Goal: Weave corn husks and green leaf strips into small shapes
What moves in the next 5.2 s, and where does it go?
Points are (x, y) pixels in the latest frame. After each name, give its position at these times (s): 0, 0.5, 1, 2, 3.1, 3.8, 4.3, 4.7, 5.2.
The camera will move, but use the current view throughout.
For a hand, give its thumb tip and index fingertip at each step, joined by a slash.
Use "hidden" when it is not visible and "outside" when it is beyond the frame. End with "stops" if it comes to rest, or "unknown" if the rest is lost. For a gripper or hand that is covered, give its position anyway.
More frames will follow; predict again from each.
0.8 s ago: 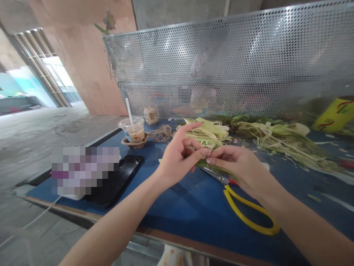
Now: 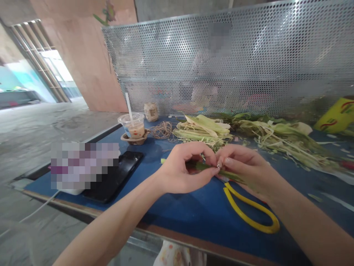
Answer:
bundle of green leaf strips: (216, 170) (214, 174) (211, 171) (218, 179) (213, 171) (222, 162) (220, 163) (217, 163) (224, 162)
left hand: (216, 173)/(212, 170) (209, 174)/(212, 177) (208, 174)/(211, 179) (213, 177)/(215, 179) (208, 172)/(208, 175) (216, 163)/(221, 166) (209, 166)/(212, 168) (205, 163)/(202, 163) (220, 167)/(220, 161)
right hand: (220, 162)/(220, 166) (216, 173)/(220, 175) (213, 180)/(221, 167) (220, 174)/(229, 168) (220, 172)/(221, 171) (233, 171)/(231, 181) (233, 170)/(228, 180) unknown

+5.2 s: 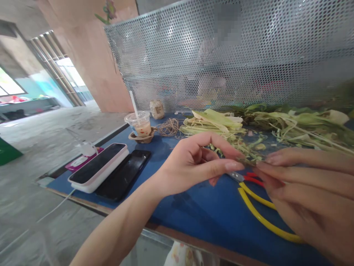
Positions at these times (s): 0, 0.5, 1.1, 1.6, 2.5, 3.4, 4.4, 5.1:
bundle of green leaf strips: (241, 161) (236, 163) (235, 160) (236, 163) (235, 161) (232, 158) (231, 163) (254, 193)
left hand: (238, 168)/(237, 161) (234, 161)/(228, 165) (228, 155)/(223, 162) (232, 169)/(232, 168) (231, 168)/(231, 167) (227, 165)/(226, 164) (225, 153)/(224, 172) (239, 192)/(240, 195)
right hand: (265, 199)/(265, 199) (250, 171)/(248, 176) (238, 166)/(241, 161) (244, 168)/(244, 173) (244, 164)/(241, 169) (238, 158)/(235, 163) (248, 168)/(241, 175) (259, 197)/(269, 206)

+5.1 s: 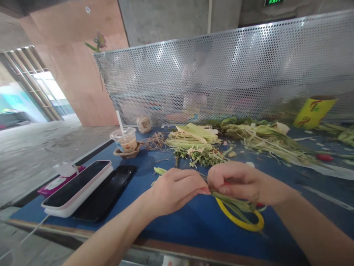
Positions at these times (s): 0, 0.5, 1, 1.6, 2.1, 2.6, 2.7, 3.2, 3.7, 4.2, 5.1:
bundle of green leaf strips: (212, 192) (209, 192) (213, 185) (206, 172) (206, 182) (213, 201) (213, 200) (214, 196) (210, 197) (208, 190) (204, 179)
left hand: (202, 192)/(204, 196) (198, 190)/(202, 198) (208, 191)/(204, 191) (199, 176)/(202, 172) (205, 186)/(205, 186) (217, 213)/(209, 189) (217, 212)/(209, 172) (215, 201)/(205, 153) (211, 196)/(199, 145) (207, 198)/(226, 169) (198, 177)/(189, 138)
right hand: (215, 194)/(223, 201) (224, 191)/(226, 205) (212, 179)/(214, 184) (208, 166)/(208, 170) (205, 174)/(200, 164) (206, 197)/(194, 176) (209, 198)/(195, 177) (211, 192)/(196, 173) (205, 196)/(206, 192) (204, 189)/(203, 187) (201, 175)/(201, 169)

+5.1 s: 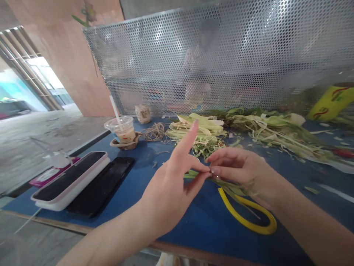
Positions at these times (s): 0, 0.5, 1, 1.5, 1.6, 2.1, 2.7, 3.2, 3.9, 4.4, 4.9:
bundle of green leaf strips: (211, 177) (210, 178) (208, 178) (206, 176) (205, 177) (205, 175) (207, 184) (202, 185) (201, 184) (203, 178) (205, 185)
left hand: (203, 174)/(194, 126) (206, 174)/(189, 135) (205, 175)/(192, 140) (201, 175)/(188, 133) (200, 175)/(189, 134) (196, 173)/(196, 135) (203, 181)/(191, 126) (201, 187)/(191, 128) (194, 178)/(199, 142) (186, 175)/(204, 156) (200, 185)/(200, 188)
right hand: (207, 172)/(206, 164) (207, 170)/(208, 158) (206, 172)/(207, 155) (211, 175)/(212, 168) (210, 175)/(212, 169) (215, 180)/(208, 185) (232, 202)/(221, 211) (234, 218)/(223, 225) (212, 182)/(225, 189) (213, 178)/(221, 183) (210, 185)/(211, 186)

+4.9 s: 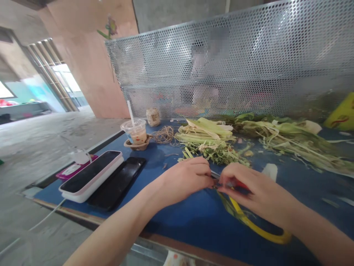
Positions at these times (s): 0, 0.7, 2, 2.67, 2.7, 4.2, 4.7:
bundle of green leaf strips: (216, 187) (220, 194) (200, 181) (197, 189) (197, 189) (203, 178) (203, 173)
left hand: (213, 187)/(211, 190) (214, 200)/(210, 199) (196, 188)/(192, 188) (188, 192)/(192, 186) (188, 192)/(193, 187) (200, 186)/(201, 191) (191, 180)/(193, 181)
right hand: (222, 187)/(223, 189) (225, 198)/(234, 206) (274, 148)/(269, 155) (198, 197)/(202, 209) (197, 197)/(200, 209) (203, 193)/(211, 193) (202, 182)/(209, 187)

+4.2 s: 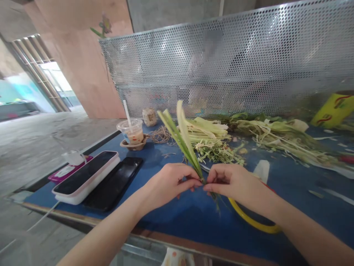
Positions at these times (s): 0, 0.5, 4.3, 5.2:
bundle of green leaf strips: (200, 176) (200, 171) (190, 167) (190, 167)
scissors with red and yellow handles: (236, 201) (236, 201) (228, 200) (253, 198)
left hand: (197, 183)/(198, 188) (189, 178)/(190, 179) (168, 168)/(174, 166) (299, 150)/(297, 127)
right hand: (200, 190)/(208, 189) (199, 179)/(205, 184) (217, 194)/(230, 220) unknown

